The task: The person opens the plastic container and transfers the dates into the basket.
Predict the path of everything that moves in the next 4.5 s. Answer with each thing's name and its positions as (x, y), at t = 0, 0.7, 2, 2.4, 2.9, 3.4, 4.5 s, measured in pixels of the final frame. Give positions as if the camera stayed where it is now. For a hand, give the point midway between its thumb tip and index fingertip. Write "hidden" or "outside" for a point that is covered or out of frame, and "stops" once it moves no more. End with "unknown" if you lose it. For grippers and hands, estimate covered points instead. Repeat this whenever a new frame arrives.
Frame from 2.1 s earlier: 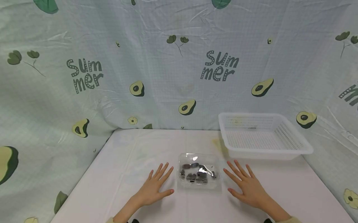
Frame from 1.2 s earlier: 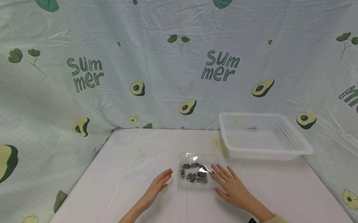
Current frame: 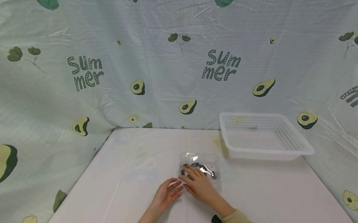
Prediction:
right hand: (179, 181) (177, 182) (179, 182) (181, 179) (181, 178) (180, 179) (211, 182)

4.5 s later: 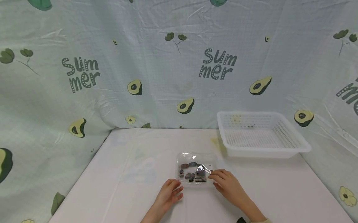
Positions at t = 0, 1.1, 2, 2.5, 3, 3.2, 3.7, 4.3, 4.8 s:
left hand: (176, 181) (203, 184) stops
right hand: (209, 181) (214, 183) (215, 182) (215, 182) (215, 182) (215, 182) (215, 177) (216, 164) (217, 151)

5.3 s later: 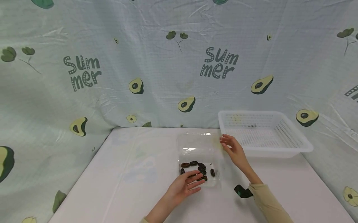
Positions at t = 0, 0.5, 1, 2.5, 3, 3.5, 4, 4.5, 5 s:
dark brown date: (201, 165) (201, 165) (201, 165) (201, 165) (201, 165) (201, 165) (202, 168) (204, 169) (209, 164)
left hand: (195, 170) (179, 161) (175, 160) (191, 173) unknown
right hand: (219, 140) (221, 145) (217, 154) (202, 167) (200, 167) (200, 169) (201, 169) (201, 170) (204, 165)

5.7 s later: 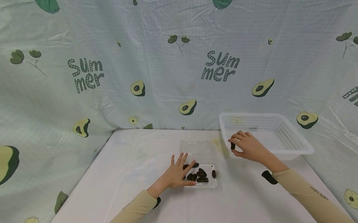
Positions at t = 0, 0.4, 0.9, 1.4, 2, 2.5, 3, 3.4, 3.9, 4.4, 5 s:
dark brown date: (233, 146) (248, 128) (250, 113) (246, 115) (244, 116) (244, 132) stops
right hand: (228, 146) (243, 128) (245, 113) (242, 113) (241, 114) (243, 115) (241, 114) (234, 120) (226, 133) (216, 153) (211, 169)

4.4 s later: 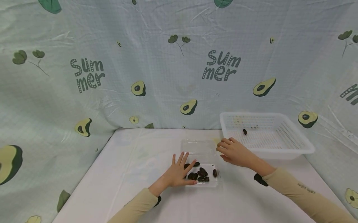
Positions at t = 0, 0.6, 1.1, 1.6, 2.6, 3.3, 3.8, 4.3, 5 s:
dark brown date: (215, 173) (215, 173) (215, 173) (215, 173) (214, 175) hidden hidden hidden (233, 149)
right hand: (216, 153) (211, 169) (210, 172) (209, 172) (210, 173) (208, 172) (207, 169) (212, 169) (228, 150)

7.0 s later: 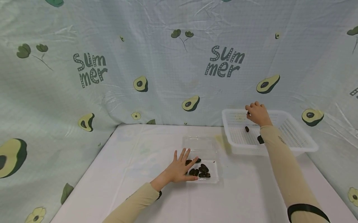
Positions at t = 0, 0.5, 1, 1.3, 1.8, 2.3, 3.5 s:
dark brown date: (248, 113) (238, 129) stops
right hand: (246, 112) (246, 112) (247, 113) (238, 116) (231, 124) (225, 132) (205, 167)

